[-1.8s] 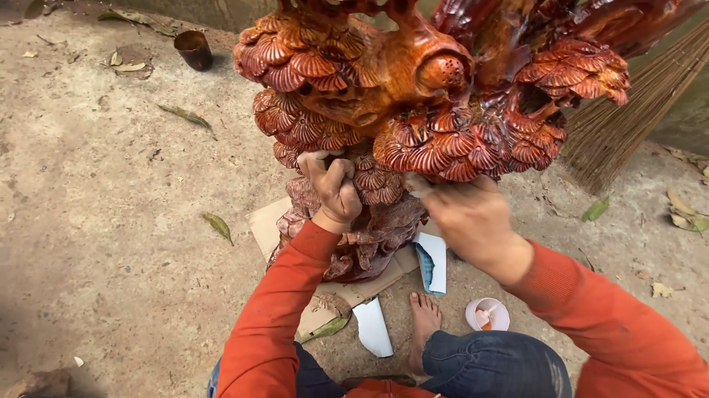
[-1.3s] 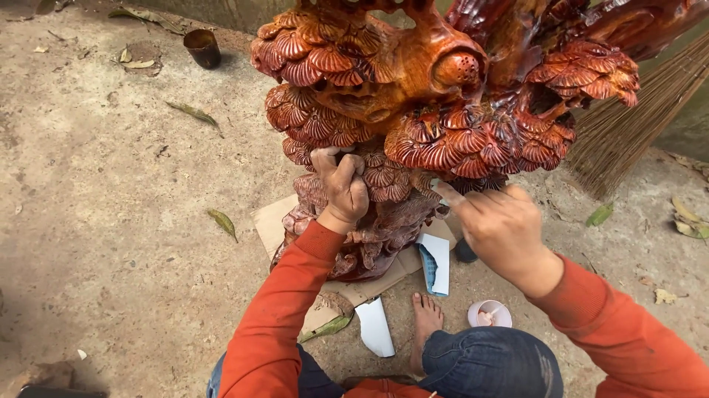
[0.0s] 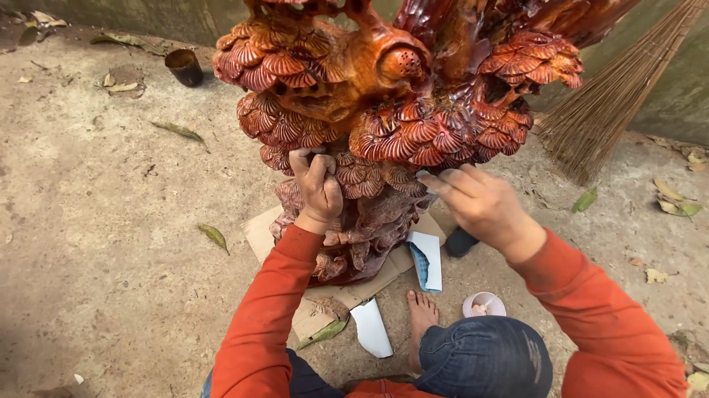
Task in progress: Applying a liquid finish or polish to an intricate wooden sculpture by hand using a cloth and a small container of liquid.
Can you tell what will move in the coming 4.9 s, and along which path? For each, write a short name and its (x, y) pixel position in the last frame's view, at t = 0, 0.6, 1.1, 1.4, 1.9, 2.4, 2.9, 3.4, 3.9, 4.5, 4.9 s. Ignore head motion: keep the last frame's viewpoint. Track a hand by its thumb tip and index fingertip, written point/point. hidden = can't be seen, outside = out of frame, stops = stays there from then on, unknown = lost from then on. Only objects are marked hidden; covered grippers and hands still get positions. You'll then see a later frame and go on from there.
small folded blue-grey sandpaper piece: (422, 175) (428, 171) (442, 168) (408, 226) (451, 198) (424, 171) (422, 176) (416, 176) (425, 175) (436, 174) (443, 174)
right hand: (442, 186)/(426, 181) (442, 177)/(432, 173) (451, 178)/(446, 171) (421, 230)/(408, 224) (461, 208)/(454, 203) (436, 182)/(424, 174) (443, 186)/(424, 178) (419, 178)/(408, 172) (440, 166)/(437, 168) (446, 166)/(442, 169) (457, 189)/(446, 179)

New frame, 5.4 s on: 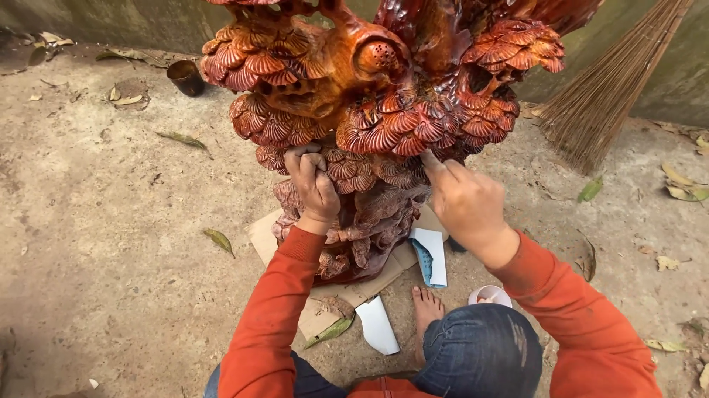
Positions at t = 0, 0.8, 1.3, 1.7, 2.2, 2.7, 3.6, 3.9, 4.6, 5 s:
small folded blue-grey sandpaper piece: (425, 155) hidden hidden hidden hidden (445, 170) (438, 158) stops
right hand: (429, 172)/(429, 168) (439, 150)/(438, 149) (449, 167)/(439, 154) (443, 162)/(437, 157) (438, 152)/(436, 159) (458, 186)/(450, 178) (459, 168)/(445, 160) (452, 163)/(449, 152) (445, 166)/(450, 160) (449, 165)/(451, 161)

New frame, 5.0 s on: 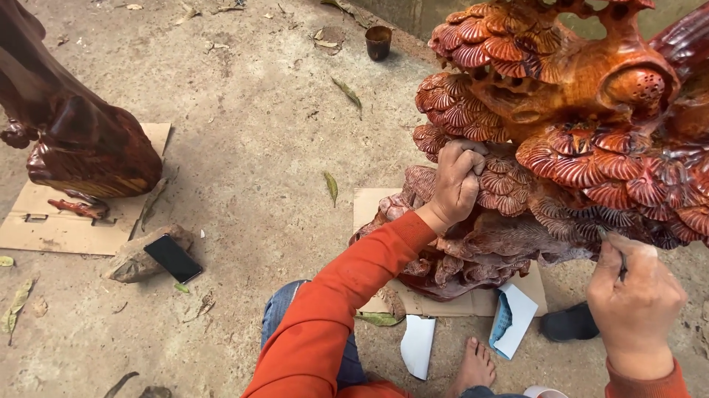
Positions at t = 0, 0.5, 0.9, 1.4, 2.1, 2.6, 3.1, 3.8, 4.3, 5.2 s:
small folded blue-grey sandpaper piece: (604, 233) (598, 223) (598, 226) (600, 211) (594, 223) (607, 236) (587, 231) (583, 231) (589, 231) (603, 205)
right hand: (610, 241)/(616, 239) (609, 229)/(613, 231) (610, 231)/(615, 235) (610, 220)/(619, 246) (612, 228)/(613, 237) (619, 246)/(623, 242) (598, 238)/(612, 249) (592, 240)/(599, 245) (600, 241)/(607, 242) (601, 212)/(607, 226)

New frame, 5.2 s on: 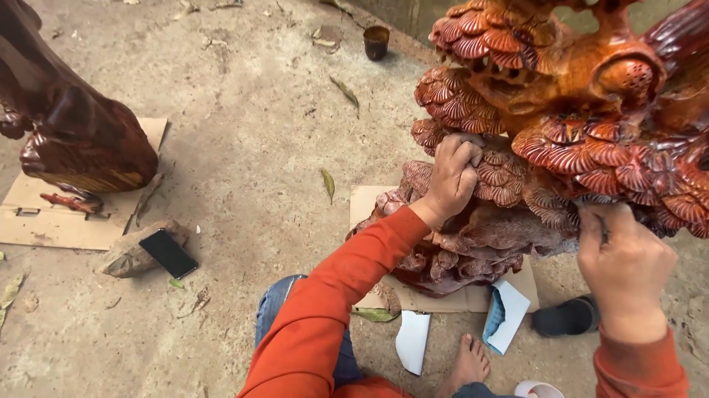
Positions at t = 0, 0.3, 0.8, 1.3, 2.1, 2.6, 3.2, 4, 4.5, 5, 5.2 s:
small folded blue-grey sandpaper piece: (593, 200) (587, 220) (591, 205) (587, 207) (584, 214) (589, 224) (597, 253) (558, 235) (566, 246) (573, 243) (582, 243)
left hand: (469, 169)/(471, 167) (469, 171)/(470, 170) (471, 169)/(473, 167) (471, 171)/(471, 171) (471, 172)/(472, 170) (468, 168)/(467, 168) (458, 171)/(458, 172) (461, 169)/(460, 172) (460, 168)/(458, 171) (456, 170)/(455, 173) (455, 169)/(453, 173)
right hand: (591, 206)/(596, 220) (600, 229)/(617, 244) (595, 211)/(603, 221) (597, 216)/(601, 225) (599, 221)/(605, 232) (603, 235)/(602, 235) (613, 266)/(602, 261) (581, 250)/(568, 235) (585, 264)/(574, 248) (586, 263)/(578, 246) (600, 260)/(589, 245)

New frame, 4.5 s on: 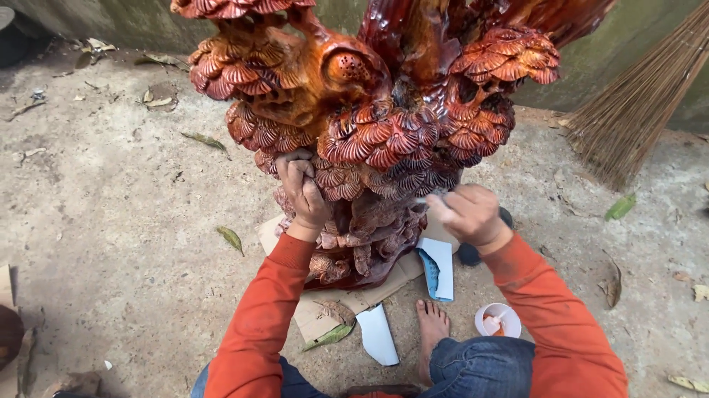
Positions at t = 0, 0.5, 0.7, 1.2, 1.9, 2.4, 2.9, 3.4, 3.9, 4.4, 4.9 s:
small folded blue-grey sandpaper piece: (422, 200) (423, 197) (428, 194) (433, 193) (447, 171) (428, 169) (438, 175) (457, 185) (451, 175) (445, 186) (451, 178)
right hand: (442, 207)/(428, 199) (439, 208)/(427, 198) (446, 200)/(433, 192) (446, 201)/(436, 195) (463, 178)/(454, 171) (437, 171)/(434, 168) (451, 187)/(445, 184) (471, 193)/(460, 186) (461, 179)/(454, 176) (455, 196)/(450, 194) (458, 182)/(452, 180)

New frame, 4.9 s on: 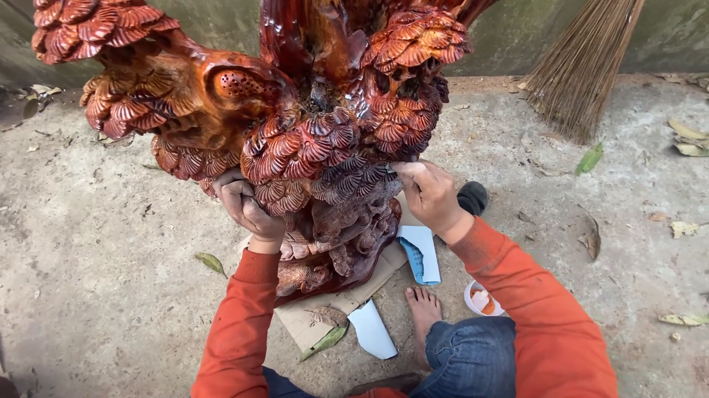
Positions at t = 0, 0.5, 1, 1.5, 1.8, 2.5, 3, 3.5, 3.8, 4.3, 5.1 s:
small folded blue-grey sandpaper piece: (391, 168) (395, 171) (405, 160) (400, 159) (398, 158) (392, 156) (373, 154) (375, 154) (376, 153) stops
right hand: (399, 171)/(393, 170) (404, 178)/(402, 179) (418, 167)/(411, 165) (403, 155)/(403, 162) (404, 160)/(407, 167) (403, 164)/(407, 171) (388, 164)/(385, 168) (403, 158)/(399, 163) (399, 160)/(392, 160) (403, 172)/(381, 163) (402, 168)/(383, 158)

